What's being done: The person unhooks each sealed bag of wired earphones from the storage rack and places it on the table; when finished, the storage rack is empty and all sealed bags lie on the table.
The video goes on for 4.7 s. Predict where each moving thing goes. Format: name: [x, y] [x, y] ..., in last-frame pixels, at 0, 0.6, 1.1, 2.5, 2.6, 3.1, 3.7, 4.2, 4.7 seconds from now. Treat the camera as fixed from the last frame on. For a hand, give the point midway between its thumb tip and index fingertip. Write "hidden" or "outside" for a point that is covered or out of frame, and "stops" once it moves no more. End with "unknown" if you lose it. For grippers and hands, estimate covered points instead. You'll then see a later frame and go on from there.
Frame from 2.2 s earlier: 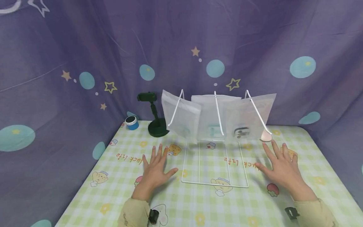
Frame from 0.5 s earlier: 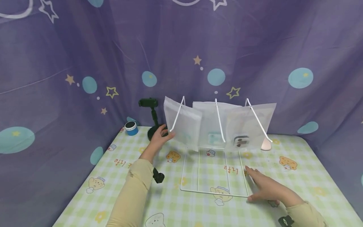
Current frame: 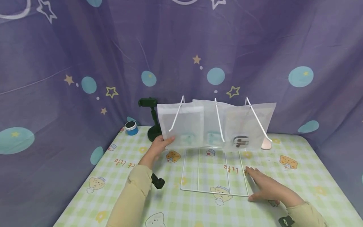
sealed bag of teal earphones: [182, 127] [181, 129] [181, 133] [174, 159] [173, 161] [168, 166] [115, 150] [139, 157] [157, 165]
left hand: [170, 137] [170, 144] [169, 149] [159, 176] [157, 178] [151, 182] [111, 174] [125, 172] [139, 173]

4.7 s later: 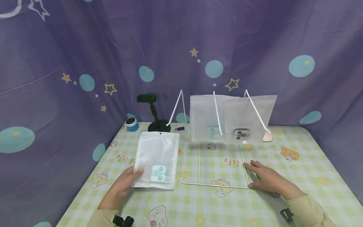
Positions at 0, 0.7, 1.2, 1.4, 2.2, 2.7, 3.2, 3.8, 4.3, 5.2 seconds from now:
sealed bag of teal earphones: [157, 160] [163, 163] stops
sealed bag of teal earphones: [210, 118] [210, 118] [210, 118] [210, 118] [210, 118] [210, 118] [211, 119] [212, 120] [212, 120] [214, 126]
left hand: [140, 168] [145, 166] [146, 168] [144, 167] [159, 151] [186, 136] [190, 132] [195, 134] [199, 136] [200, 143]

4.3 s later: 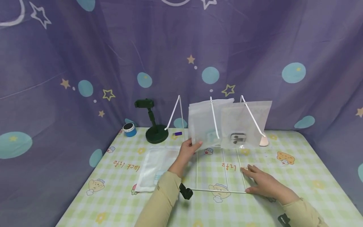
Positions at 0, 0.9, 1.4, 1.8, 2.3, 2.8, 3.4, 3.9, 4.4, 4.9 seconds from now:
sealed bag of teal earphones: [209, 125] [211, 130] [213, 139] [214, 146] [216, 157] [219, 166] [176, 154] [112, 142] [97, 145] [98, 148]
left hand: [196, 141] [197, 148] [198, 155] [198, 162] [199, 172] [199, 181] [166, 171] [121, 167] [103, 168] [98, 169]

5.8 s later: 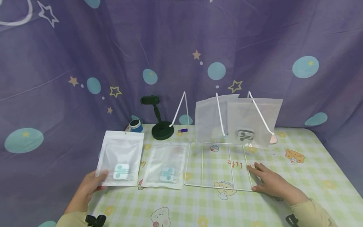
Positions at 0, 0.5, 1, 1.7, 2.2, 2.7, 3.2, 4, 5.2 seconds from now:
sealed bag of teal earphones: [120, 159] [126, 163] stops
left hand: [102, 172] [108, 173] [109, 173] [111, 167] [155, 164] [187, 171] [190, 173] stops
right hand: [245, 178] [245, 178] [245, 178] [245, 178] [245, 178] [244, 178] [245, 178] [244, 177] [259, 140]

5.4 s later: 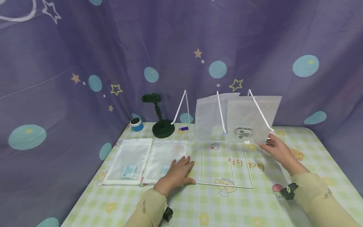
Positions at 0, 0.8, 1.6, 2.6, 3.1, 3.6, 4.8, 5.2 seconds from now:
sealed bag of black earphones: [252, 120] [252, 124] [261, 141] [305, 152] [310, 146] [278, 165] hidden [270, 175]
right hand: [256, 138] [255, 145] [270, 163] [309, 175] [323, 174] [298, 186] unknown

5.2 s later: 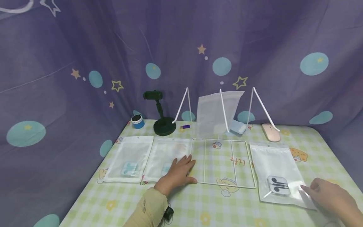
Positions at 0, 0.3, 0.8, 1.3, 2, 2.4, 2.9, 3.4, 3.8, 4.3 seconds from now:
sealed bag of white earphones: [218, 115] [218, 115] [218, 115] [218, 115] [218, 115] [217, 115] [220, 112] [218, 115] [222, 129] [226, 142]
right hand: [301, 187] [287, 171] [246, 147] [235, 129] [227, 119] [224, 122] [222, 135] [223, 137] [234, 148] [247, 162]

